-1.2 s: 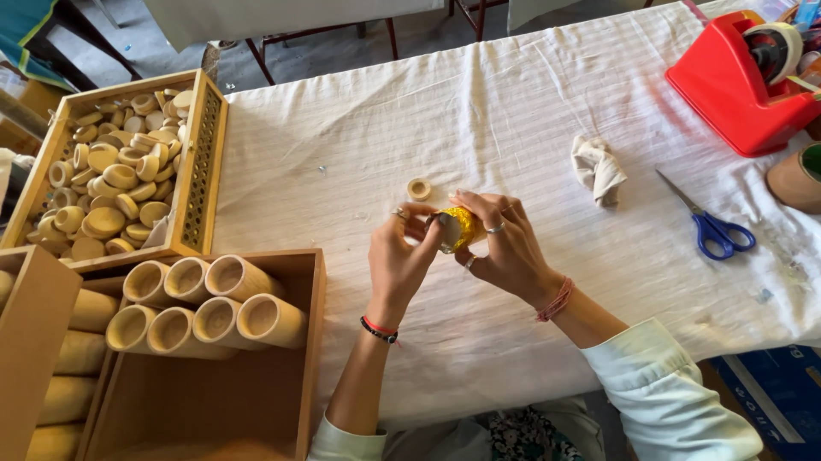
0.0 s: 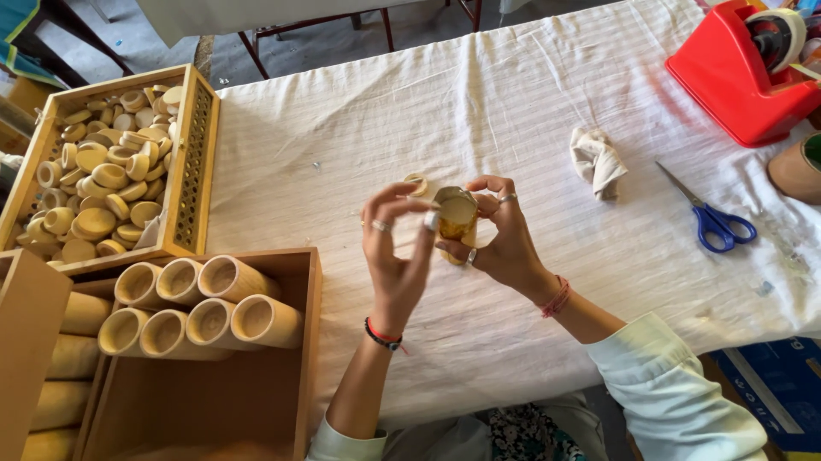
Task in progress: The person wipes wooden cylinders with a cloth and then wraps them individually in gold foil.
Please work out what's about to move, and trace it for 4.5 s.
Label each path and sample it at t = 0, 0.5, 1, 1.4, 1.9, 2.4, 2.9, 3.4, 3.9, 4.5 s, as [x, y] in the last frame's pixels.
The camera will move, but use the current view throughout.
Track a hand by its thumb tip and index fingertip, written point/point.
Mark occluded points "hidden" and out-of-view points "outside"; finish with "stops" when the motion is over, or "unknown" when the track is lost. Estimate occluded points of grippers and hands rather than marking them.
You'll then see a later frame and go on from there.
left hand: [431, 222]/[428, 205] [448, 221]/[449, 194] [446, 222]/[445, 200] [452, 221]/[452, 192] [428, 215]/[447, 188] [446, 219]/[453, 185] [439, 214]/[445, 184] [450, 218]/[451, 187] [453, 223]/[462, 201] [473, 239]/[464, 203]
right hand: [442, 245]/[471, 186] [464, 238]/[461, 191] [468, 219]/[456, 191] [468, 223]/[463, 195] [471, 224]/[461, 195] [461, 221]/[462, 194] [455, 220]/[454, 200] [466, 216]/[466, 212] [468, 224]/[458, 185] [473, 209]/[471, 186]

